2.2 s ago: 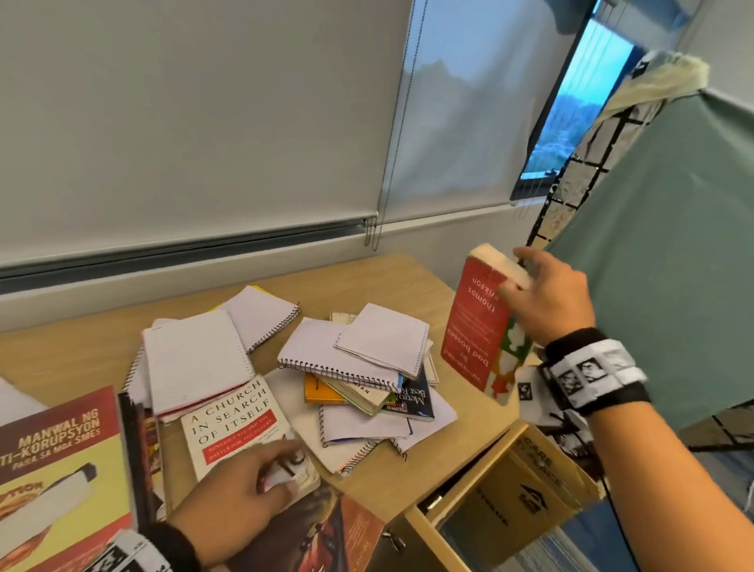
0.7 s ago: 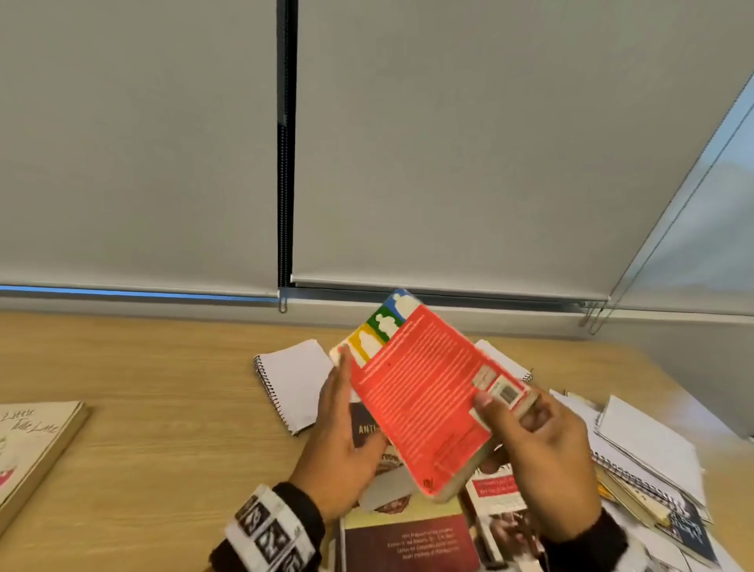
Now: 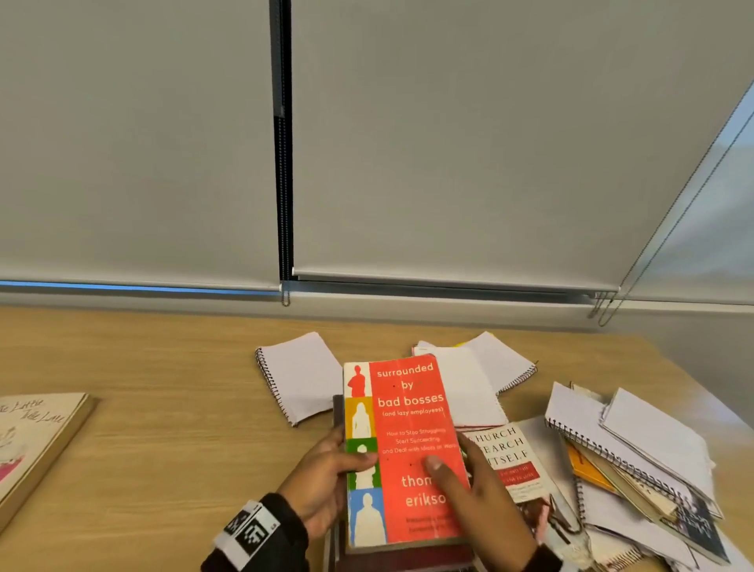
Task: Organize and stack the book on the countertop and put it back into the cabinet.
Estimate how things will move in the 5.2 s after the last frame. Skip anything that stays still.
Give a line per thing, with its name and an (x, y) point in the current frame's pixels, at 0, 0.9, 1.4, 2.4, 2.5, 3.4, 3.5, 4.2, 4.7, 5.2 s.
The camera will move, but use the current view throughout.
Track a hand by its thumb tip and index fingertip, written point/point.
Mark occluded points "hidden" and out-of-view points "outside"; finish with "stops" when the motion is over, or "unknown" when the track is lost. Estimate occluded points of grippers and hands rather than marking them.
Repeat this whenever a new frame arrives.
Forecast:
red paperback 'Surrounded by Bad Bosses': (401, 452) (444, 443) (418, 452) (402, 457) (401, 458) (383, 460) (380, 460) (351, 552) outside outside
stack of books topped by a maroon and yellow manual: (401, 558) (396, 523) (392, 555) (397, 565) (400, 566) (399, 569) (400, 568) outside outside outside
left hand: (379, 463)/(383, 427) (353, 503)/(366, 472) (364, 486)/(358, 445) (340, 496)/(341, 456) (338, 497)/(339, 460) (360, 482)/(363, 483) (360, 483)/(363, 488) outside outside outside
right hand: (421, 457)/(430, 428) (468, 436)/(458, 444) (443, 441)/(434, 442) (429, 438)/(417, 431) (428, 439)/(415, 432) (414, 470)/(412, 470) (414, 473)/(411, 468) outside/(389, 569) outside outside

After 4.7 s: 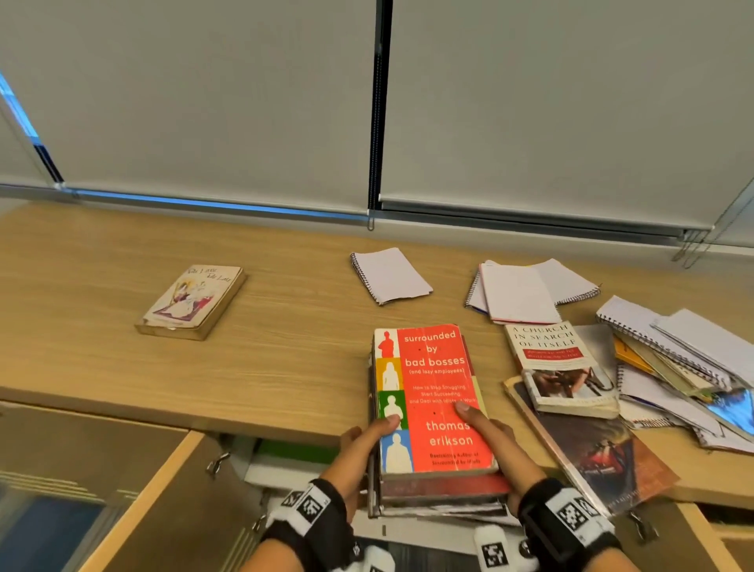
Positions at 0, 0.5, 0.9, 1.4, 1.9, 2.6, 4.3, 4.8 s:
red paperback 'Surrounded by Bad Bosses': (429, 401) (452, 571) outside (408, 462) (401, 428) (391, 404) (388, 427) hidden
stack of books topped by a maroon and yellow manual: (438, 489) outside outside (405, 529) (403, 485) (390, 442) (387, 446) hidden
left hand: (403, 417)/(378, 421) outside outside (386, 484)/(398, 498) (382, 452)/(373, 459) (375, 419)/(368, 432) unknown
right hand: (456, 412)/(471, 420) outside outside (419, 489)/(413, 493) (417, 451)/(418, 465) (406, 420)/(413, 433) unknown

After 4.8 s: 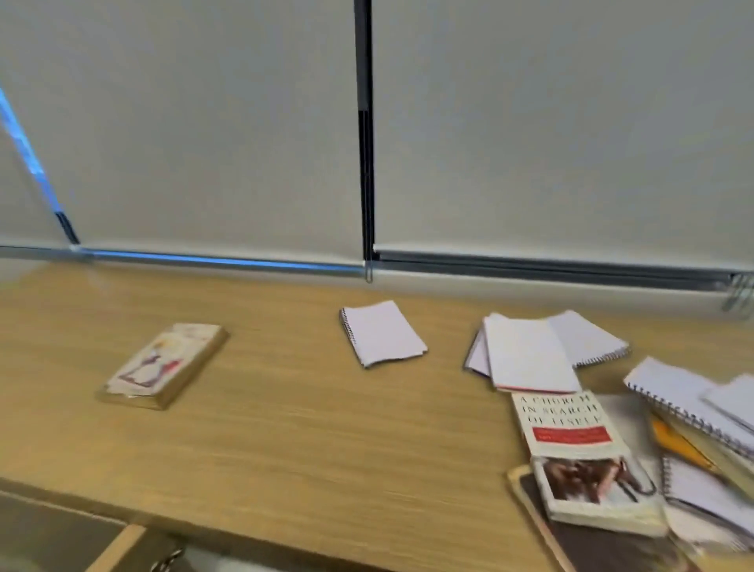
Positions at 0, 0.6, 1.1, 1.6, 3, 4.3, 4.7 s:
cream paperback 'Too Little, Too Late': (165, 363) (165, 363) (177, 354) (300, 388) (405, 402) hidden hidden
white and red book 'A Church in Search of Itself': (583, 456) (583, 456) (583, 456) (583, 456) (493, 412) (410, 436) (410, 448)
dark brown book 'The Keys to Tulsa': (601, 545) (601, 545) (601, 545) (601, 545) (601, 545) (610, 569) outside

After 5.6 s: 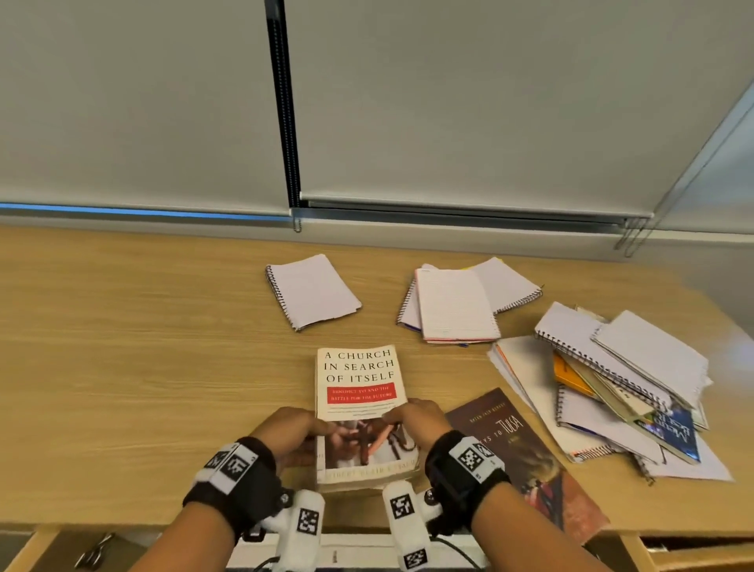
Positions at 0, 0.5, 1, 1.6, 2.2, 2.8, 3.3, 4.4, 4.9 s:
cream paperback 'Too Little, Too Late': (368, 486) (445, 513) (526, 541) (462, 507) (402, 476) (441, 446) stops
white and red book 'A Church in Search of Itself': (363, 413) (527, 410) (538, 462) (524, 464) (398, 406) (431, 382) stops
dark brown book 'The Keys to Tulsa': (524, 466) (524, 466) (524, 466) (457, 461) (397, 486) (437, 460) stops
cream hardcover 'The Power of Language': (613, 395) (613, 395) (613, 395) (613, 395) (613, 395) (613, 395) (613, 395) (613, 395) (657, 354)
white spiral notebook with blue backing: (589, 348) (589, 348) (589, 348) (589, 348) (589, 348) (589, 348) (590, 340) (719, 369) (726, 380)
small white spiral notebook: (652, 354) (652, 354) (652, 354) (652, 354) (652, 354) (652, 354) (658, 348) (743, 376) (707, 382)
left hand: (331, 438)/(340, 436) (513, 450)/(490, 413) (526, 482)/(502, 473) (506, 484)/(477, 492) (371, 425)/(373, 428) (367, 394)/(361, 381) (425, 394)/(422, 386) (482, 364)/(470, 343) (631, 370)/(625, 389)
right hand: (387, 422)/(382, 410) (556, 392)/(539, 375) (553, 439)/(538, 434) (536, 439)/(524, 440) (428, 396)/(419, 391) (507, 357)/(536, 312) (582, 362)/(596, 334) (746, 380)/(737, 373) (735, 387)/(731, 386)

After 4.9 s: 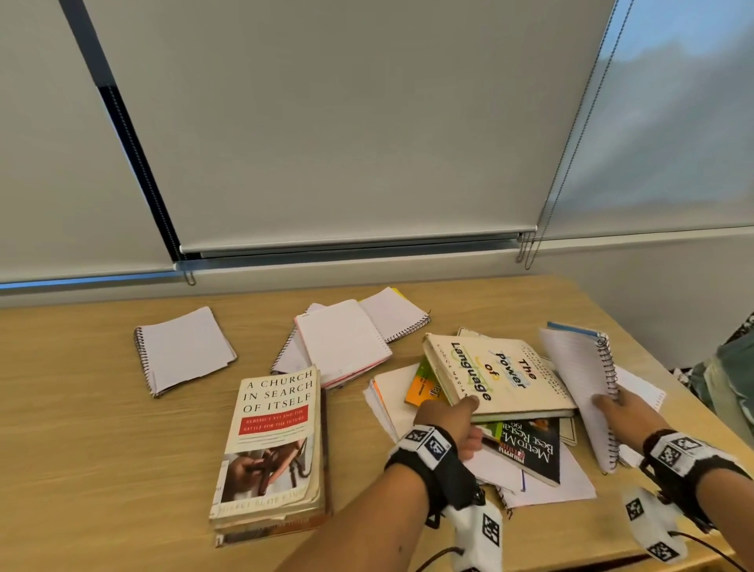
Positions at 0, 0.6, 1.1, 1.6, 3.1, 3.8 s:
white and red book 'A Church in Search of Itself': (271, 442) (271, 442) (271, 442) (271, 418) (271, 443) (187, 433)
dark brown book 'The Keys to Tulsa': (277, 532) (277, 532) (277, 532) (277, 532) (291, 526) (211, 530)
cream hardcover 'The Power of Language': (497, 375) (352, 331) (87, 465) (93, 475) stops
white spiral notebook with blue backing: (586, 389) (532, 375) (536, 390) stops
left hand: (477, 395)/(474, 416) (292, 360)/(304, 351) (141, 501)/(152, 492) (236, 469)/(232, 472) (256, 459)/(251, 455) (155, 452)/(172, 441)
right hand: (593, 396)/(597, 394) (502, 391)/(521, 380) (321, 429)/(333, 429) (286, 412)/(297, 433) (288, 448)/(291, 446) (217, 431)/(236, 417)

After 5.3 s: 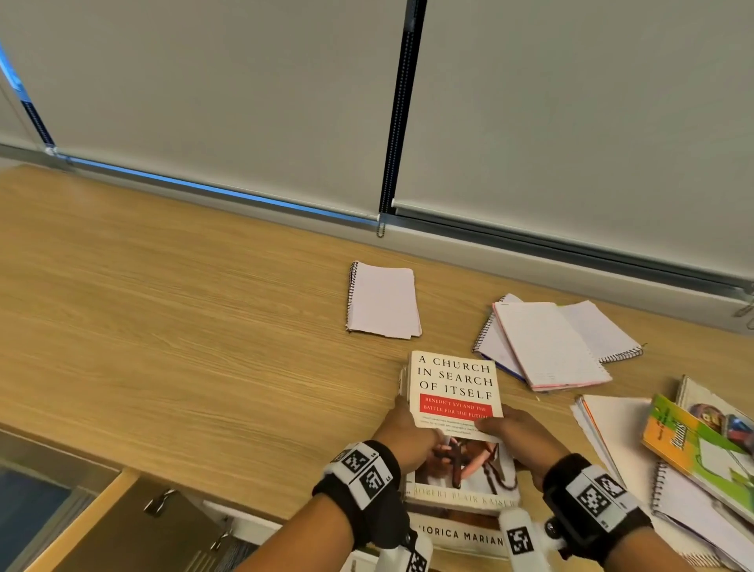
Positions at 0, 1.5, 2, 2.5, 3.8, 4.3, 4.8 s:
white and red book 'A Church in Search of Itself': (459, 427) (522, 430) stops
dark brown book 'The Keys to Tulsa': (457, 514) hidden (530, 432) (530, 432) (530, 432) (530, 432) hidden
green and orange tennis booklet: (705, 454) (711, 451) (680, 446) (596, 429) (586, 439) stops
cream cookbook 'A Pinch of Love': (716, 415) (716, 415) (716, 415) (716, 415) outside (540, 329) (361, 422)
dark blue Metro Manila restaurant guide: outside outside (735, 513) outside stops
left hand: (440, 438)/(427, 405) (619, 414)/(637, 388) (667, 436)/(646, 408) (721, 530)/(685, 461) outside/(751, 327) (535, 371)/(510, 344) (306, 451)/(303, 447)
right hand: (477, 423)/(470, 416) (742, 493)/(748, 459) outside (751, 395)/(736, 364) outside (588, 373)/(581, 347) (409, 448)/(402, 419)

